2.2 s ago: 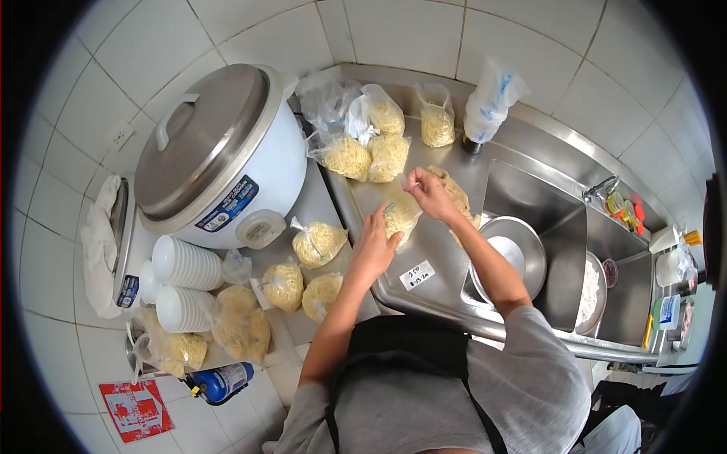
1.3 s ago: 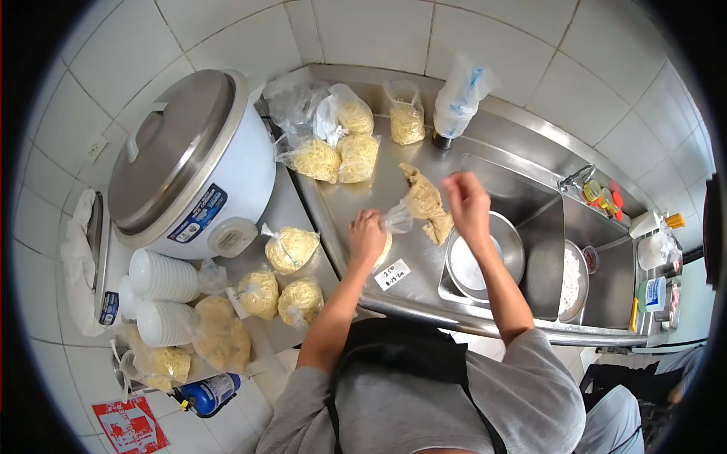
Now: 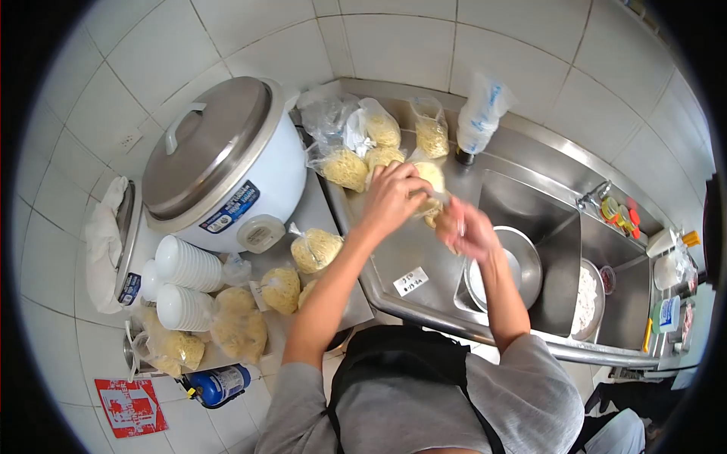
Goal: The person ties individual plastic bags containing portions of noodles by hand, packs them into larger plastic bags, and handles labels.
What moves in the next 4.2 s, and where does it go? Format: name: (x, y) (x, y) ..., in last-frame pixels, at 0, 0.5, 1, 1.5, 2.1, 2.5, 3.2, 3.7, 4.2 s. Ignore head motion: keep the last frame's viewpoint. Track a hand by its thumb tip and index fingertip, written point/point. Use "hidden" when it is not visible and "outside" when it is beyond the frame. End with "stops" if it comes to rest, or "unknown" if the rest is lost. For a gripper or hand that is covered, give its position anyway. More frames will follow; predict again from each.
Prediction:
clear plastic bag of yellow noodles: (425, 180) (403, 239) (394, 247) (398, 243) (398, 253) (318, 206) (308, 222) stops
clear plastic bag of yellow noodles: (385, 159) (385, 159) (385, 159) (385, 159) (385, 159) (379, 165) (397, 201) (397, 233) (404, 230)
left hand: (425, 201)/(426, 194) (398, 227)/(398, 223) (392, 230)/(392, 232) (398, 237)/(396, 240) (390, 242)/(391, 234) (307, 204)/(305, 200) (362, 186)/(364, 162) (393, 207)/(394, 204) (362, 219)/(358, 202)
right hand: (447, 205)/(454, 225) (403, 228)/(394, 223) (401, 245)/(398, 237) (406, 243)/(403, 240) (387, 232)/(392, 231) (385, 187)/(382, 173) (392, 171)/(396, 172) (389, 216)/(389, 201) (381, 207)/(398, 200)

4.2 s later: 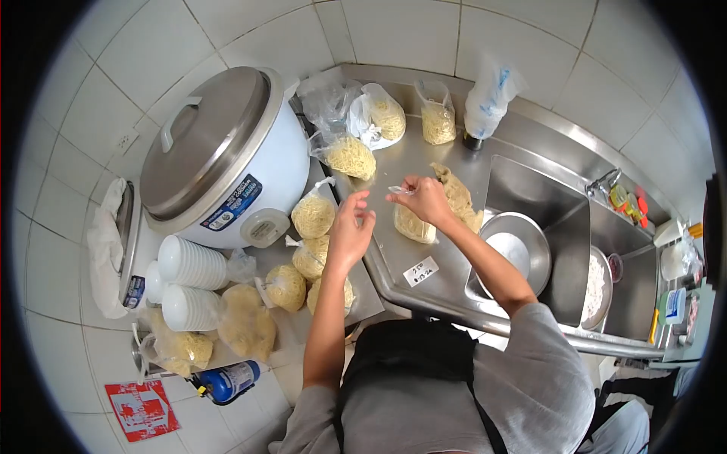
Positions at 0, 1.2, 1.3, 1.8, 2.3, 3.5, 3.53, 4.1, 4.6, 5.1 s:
clear plastic bag of yellow noodles: (415, 220) (404, 244) (403, 243) (412, 243) (422, 233) (416, 235) (416, 237) (419, 240) (414, 236) (439, 177)
left hand: (370, 210)/(366, 192) (416, 219)/(405, 209) (420, 221)/(411, 211) (419, 230)/(415, 212) (424, 226)/(418, 210) (427, 221)/(430, 208) (425, 222)/(429, 209) (431, 226)/(432, 217) (425, 221)/(425, 213) (431, 192)/(436, 183)
right hand: (389, 197)/(407, 189) (376, 229)/(396, 227) (382, 228)/(402, 229) (407, 218)/(414, 222) (427, 214)/(435, 206) (415, 219)/(417, 216) (415, 218)/(416, 216) (422, 232)/(419, 215) (436, 216)/(446, 218) (453, 209)/(457, 233)

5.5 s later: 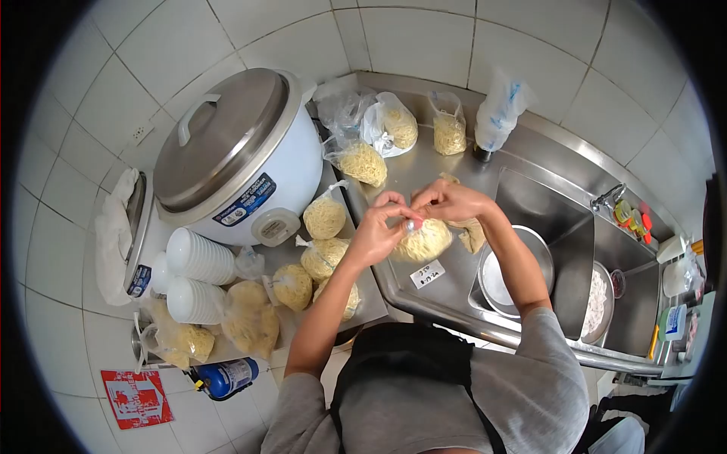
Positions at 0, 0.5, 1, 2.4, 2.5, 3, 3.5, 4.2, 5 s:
clear plastic bag of yellow noodles: (425, 238) (416, 246) (419, 240) (342, 255) (351, 257) (336, 249) stops
clear plastic bag of yellow noodles: (399, 124) (399, 124) (399, 124) (399, 124) (399, 124) (399, 124) (404, 106) (416, 234) (415, 234)
crumpled tan cloth: (469, 227) (469, 227) (469, 227) (429, 189) (418, 181) (417, 167) stops
left hand: (415, 225)/(417, 220) (406, 229)/(407, 228) (418, 237)/(416, 237) (342, 250)/(337, 245) (355, 252)/(349, 246) (340, 253)/(335, 234) (364, 253)/(360, 227) (401, 184)/(399, 178) (423, 220)/(424, 206)
right hand: (417, 223)/(410, 222) (416, 232)/(417, 228) (424, 245)/(423, 241) (413, 201)/(413, 184) (397, 187)/(396, 171) (401, 139)/(412, 121) (400, 72)/(402, 73) (414, 203)/(418, 202) (422, 209)/(420, 218)

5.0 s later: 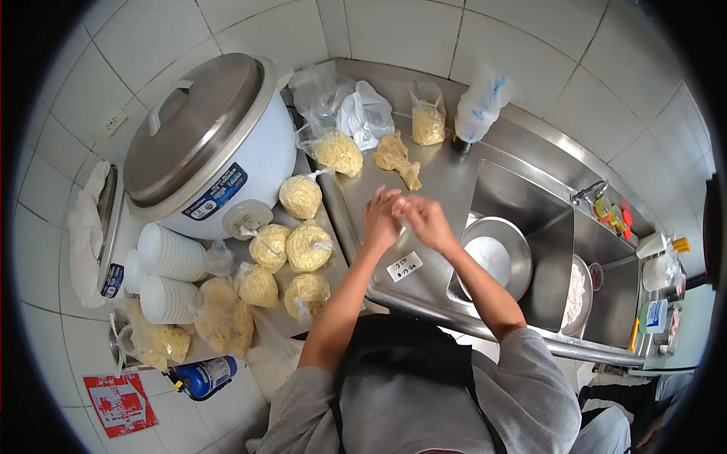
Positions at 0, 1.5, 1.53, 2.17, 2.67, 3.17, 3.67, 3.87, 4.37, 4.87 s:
clear plastic bag of yellow noodles: (392, 226) (406, 234) (407, 234) (407, 235) (411, 230) (480, 248) (402, 244) (402, 246) (395, 227) (393, 226)
left hand: (401, 211)/(402, 197) (411, 226)/(414, 211) (412, 226)/(416, 211) (411, 222)/(413, 212) (420, 220)/(415, 212) (440, 232)/(447, 224) (394, 216)/(400, 211) (392, 219)/(399, 217) (393, 221)/(392, 221) (393, 224)/(393, 226)
right hand: (400, 201)/(398, 210) (422, 224)/(424, 222) (423, 223)/(424, 222) (416, 233)/(409, 218) (436, 211)/(444, 218) (430, 249)/(422, 253) (405, 220)/(397, 212) (408, 226)/(403, 221) (399, 228)/(401, 227) (399, 228)/(400, 225)

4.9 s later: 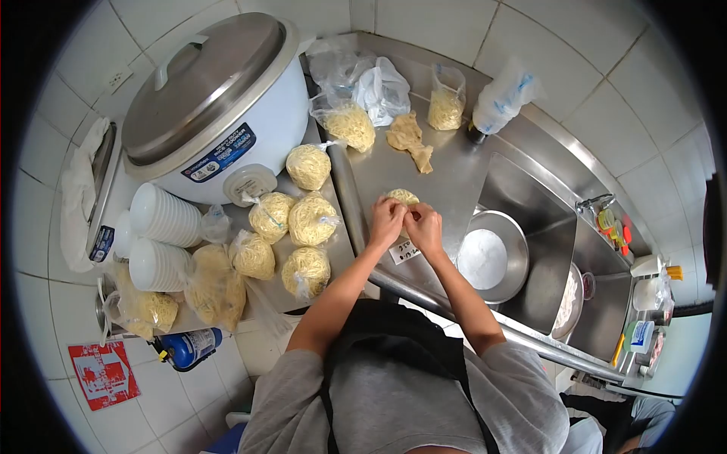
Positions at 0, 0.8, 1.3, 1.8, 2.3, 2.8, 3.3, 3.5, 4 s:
clear plastic bag of yellow noodles: (401, 208) (410, 219) (387, 197) stops
clear plastic bag of yellow noodles: (445, 104) (445, 104) (441, 108) (401, 129) (402, 135) (459, 160) (449, 209) (454, 210) (449, 221)
left hand: (402, 205)/(401, 207) (404, 210)/(401, 202) (379, 196)/(366, 172) (395, 214)/(392, 191) (396, 228)/(397, 208) (419, 217)/(419, 196) (460, 172)/(459, 157) (454, 200)/(449, 179) (443, 210)/(443, 205)
right hand: (408, 211)/(410, 208) (415, 198)/(417, 191) (442, 98)/(453, 90) (415, 121)/(414, 114) (414, 117)/(416, 114) (467, 139)/(472, 136) (457, 191)/(463, 176) (455, 188)/(456, 182) (469, 180)/(473, 170)

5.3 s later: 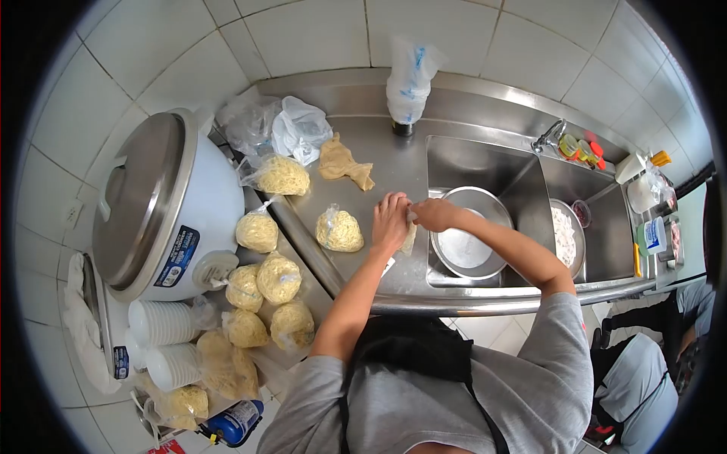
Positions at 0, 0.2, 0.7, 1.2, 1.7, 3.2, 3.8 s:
clear plastic bag of yellow noodles: (404, 232) (401, 234) (437, 163) (397, 223) (391, 227) (371, 212) (372, 214)
clear plastic bag of yellow noodles: (281, 175) (281, 175) (281, 175) (281, 175) (281, 175) (277, 176) (322, 153)
left hand: (407, 214)/(407, 200) (416, 219)/(410, 209) (434, 190)/(439, 183) (390, 212)/(391, 206) (386, 213)/(386, 213) (365, 239)/(352, 221) (295, 244)/(287, 221)
right hand: (418, 223)/(416, 214) (420, 207)/(434, 217) (458, 209)/(459, 231) (396, 208)/(393, 204) (392, 228)/(393, 223) (277, 179)/(275, 165) (271, 144)/(295, 139)

